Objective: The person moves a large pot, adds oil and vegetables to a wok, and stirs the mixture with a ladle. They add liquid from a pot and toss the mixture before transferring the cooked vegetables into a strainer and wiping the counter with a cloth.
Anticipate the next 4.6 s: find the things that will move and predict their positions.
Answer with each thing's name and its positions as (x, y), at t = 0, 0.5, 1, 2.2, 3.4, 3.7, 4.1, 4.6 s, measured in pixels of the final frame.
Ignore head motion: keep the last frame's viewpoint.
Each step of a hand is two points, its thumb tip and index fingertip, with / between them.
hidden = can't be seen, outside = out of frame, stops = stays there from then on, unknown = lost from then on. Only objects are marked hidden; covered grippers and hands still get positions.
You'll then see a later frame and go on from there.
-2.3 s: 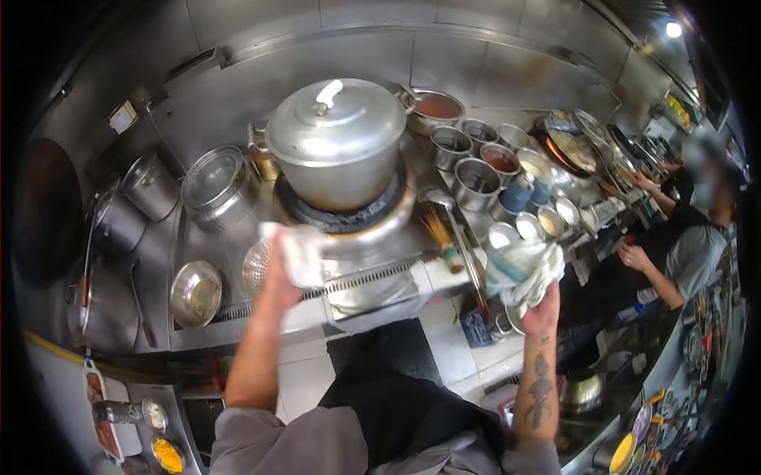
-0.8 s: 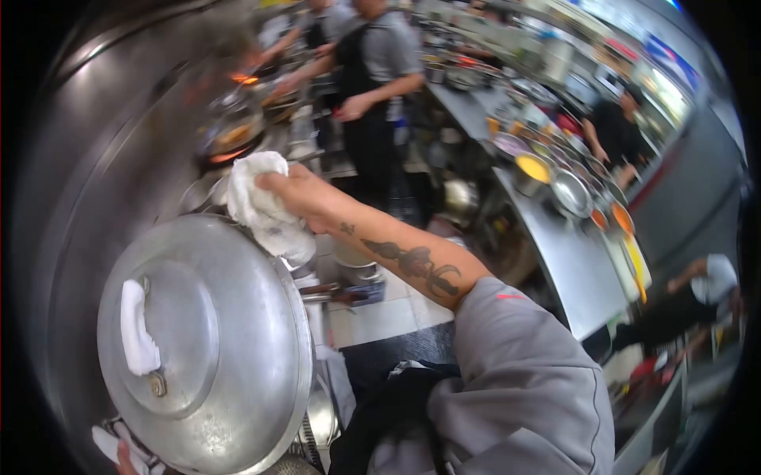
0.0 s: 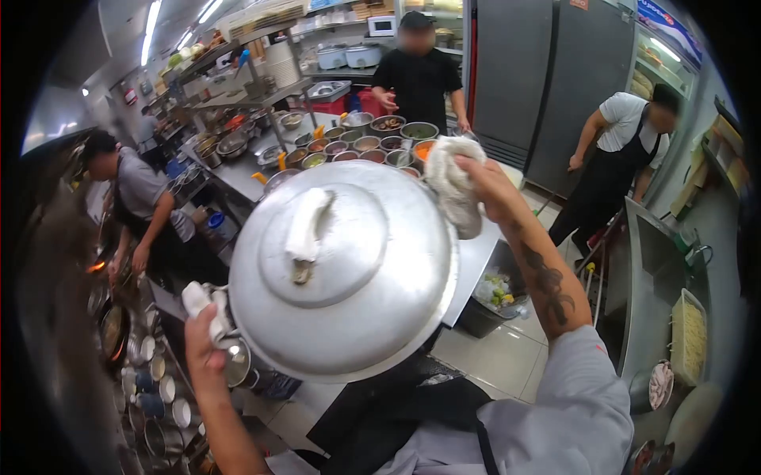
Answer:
large aluminum pot with lid: (342, 273) (413, 202) (422, 196) (426, 203) (434, 198) (439, 197) (439, 200) (427, 204)
small folded white cloth: (204, 309) (313, 199) (332, 186) (333, 198) (328, 204) (332, 211) (336, 221) (339, 222)
crumpled white towel: (454, 180) (512, 173) (511, 179) (495, 166) (486, 155) stops
left hand: (213, 305)/(216, 296) (323, 194)/(324, 190) (342, 184)/(342, 181) (344, 188)/(343, 193) (337, 194)/(339, 198) (342, 198)/(345, 203) (344, 208)/(348, 213) (347, 210)/(351, 213)
right hand: (457, 158)/(448, 160) (521, 149)/(514, 163) (520, 158)/(519, 174) (493, 163)/(491, 153) (537, 197)/(535, 198) (527, 311)/(531, 310) (498, 395)/(502, 401) (499, 372)/(498, 376)

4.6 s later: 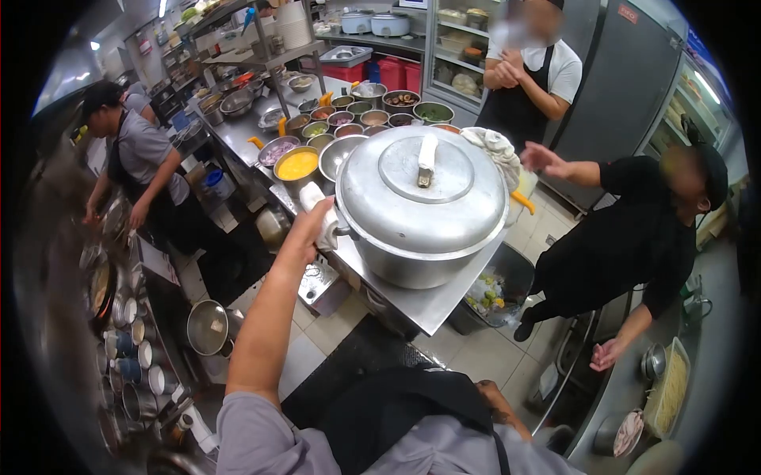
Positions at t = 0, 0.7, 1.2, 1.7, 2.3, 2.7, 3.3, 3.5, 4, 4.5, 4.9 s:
large aluminum pot with lid: (421, 208) (415, 204) (442, 207) stops
small folded white cloth: (319, 211) (317, 202) (311, 215) (280, 354) (303, 336) (335, 315) (486, 206) (547, 219) (510, 297) (242, 418) outside
left hand: (329, 200)/(334, 202) (329, 191)/(333, 191) (309, 193)/(322, 197) (293, 351)/(286, 343) (301, 320)/(312, 324) (325, 299)/(346, 298) (498, 207)/(507, 207) (561, 215)/(563, 214) (519, 301)/(521, 281) (241, 416)/(243, 406) outside
right hand: (473, 384)/(472, 386) (447, 392)/(450, 395) (448, 394)/(450, 402) (452, 397)/(456, 407) (459, 402)/(461, 411) (454, 411)/(458, 411) (450, 395)/(453, 395) (467, 402)/(469, 407) (474, 410)/(477, 415) (385, 366)/(394, 368) (296, 379)/(304, 377)

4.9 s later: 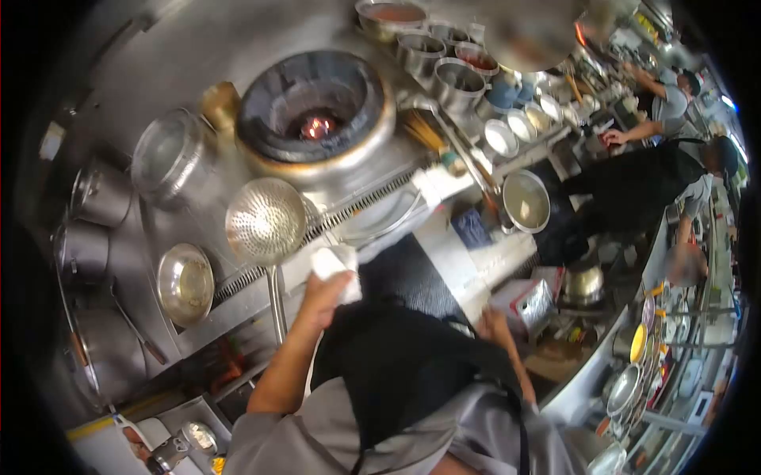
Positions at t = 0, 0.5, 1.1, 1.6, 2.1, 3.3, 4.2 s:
small folded white cloth: (337, 271) (358, 293) (419, 298) (387, 268) (372, 257) (401, 235) (413, 260)
black wok: hidden hidden (395, 233) (395, 233) (395, 233) (395, 226) (437, 243)
left hand: (350, 275)/(346, 264) (376, 299)/(368, 284) (425, 303)/(420, 297) (390, 272)/(384, 266) (374, 260)/(368, 246) (407, 237)/(401, 229) (418, 263)/(413, 257)
right hand: (480, 313)/(479, 319) (440, 283)/(444, 276) (478, 340)/(476, 338) (460, 337)/(461, 334) (449, 338)/(450, 335) (446, 345)/(448, 343) (452, 347)/(454, 344)

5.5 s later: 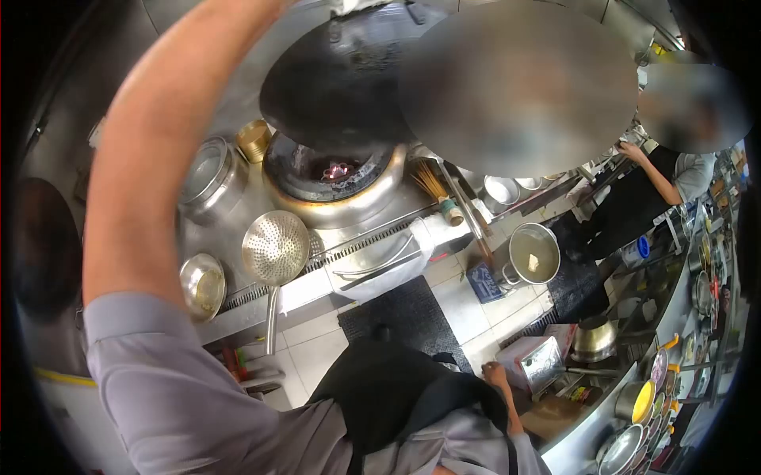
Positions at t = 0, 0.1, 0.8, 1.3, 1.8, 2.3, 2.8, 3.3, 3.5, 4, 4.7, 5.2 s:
small folded white cloth: (352, 65) (342, 29) (361, 192) (361, 191) (358, 191) (319, 255) (310, 280) (308, 281) (307, 280) (313, 281) (309, 288) (309, 288)
black wok: (350, 102) (338, 80) (327, 143) (324, 146) (329, 147) (328, 141) stops
long steel ladle with wooden grip: (459, 202) (459, 202) (459, 202) (459, 202) (454, 183) (396, 100) (228, 146) (214, 167) (219, 168) (221, 162) (238, 142) (342, 130)

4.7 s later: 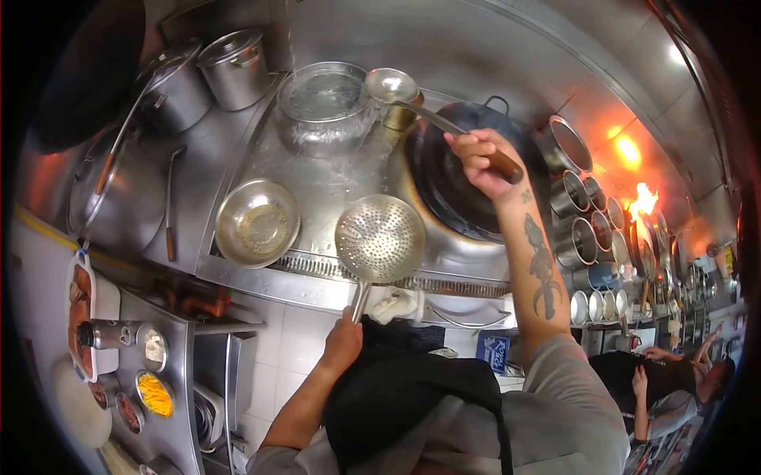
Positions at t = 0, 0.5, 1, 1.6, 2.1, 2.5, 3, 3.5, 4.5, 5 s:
long steel ladle with wooden grip: (434, 119) (517, 187) (526, 174) (360, 110) (416, 107) (543, 178) (589, 203) (574, 199) (353, 112) (462, 130)
small steel vegetable bowl: (155, 394) (155, 394) (155, 395) (152, 416) (208, 364) (410, 215) (516, 145) (491, 133) (165, 423) (156, 412)
sliced yellow and pale green vegetables: (155, 394) (155, 394) (155, 394) (152, 416) (206, 359) (387, 207) (498, 161) (488, 181) stops
left hand: (359, 325)/(348, 310) (353, 329)/(338, 318) (172, 411)/(176, 407) (169, 437)/(168, 432) (216, 400)/(209, 388) (377, 251)/(373, 244) (489, 156)/(489, 151) (468, 146)/(466, 143) (185, 434)/(186, 433) (186, 387)/(188, 383)
right hand: (479, 133)/(453, 133) (563, 217)/(543, 218) (530, 221)/(527, 220) (362, 145)/(364, 149) (458, 117)/(455, 119) (582, 210)/(568, 210) (599, 274)/(592, 258) (581, 281)/(578, 265) (381, 113)/(369, 118) (512, 154)/(486, 152)

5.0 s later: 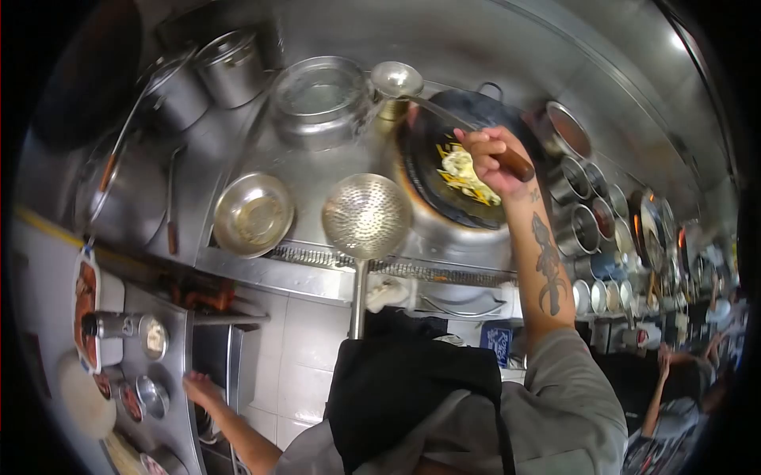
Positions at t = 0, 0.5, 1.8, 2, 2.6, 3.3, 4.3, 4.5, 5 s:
long steel ladle with wooden grip: (442, 113) (550, 187) (548, 220) (549, 212) (529, 209) (525, 212) (537, 216) (533, 222) (538, 233)
sliced yellow and pale green vegetables: (466, 172) (466, 172) (481, 171) (481, 169) (480, 169) (475, 171) (477, 171) (482, 166) (483, 166)
left hand: (184, 374)/(186, 370) (512, 251)/(512, 240) (507, 232)/(498, 235) stops
right hand: (489, 132)/(461, 131) (567, 255)/(559, 247) (559, 286)/(561, 265) (568, 280)/(571, 257) (551, 274)/(545, 258) (545, 278)/(543, 256) (549, 287)/(551, 265) (552, 296)/(552, 276) (546, 295)/(548, 276)

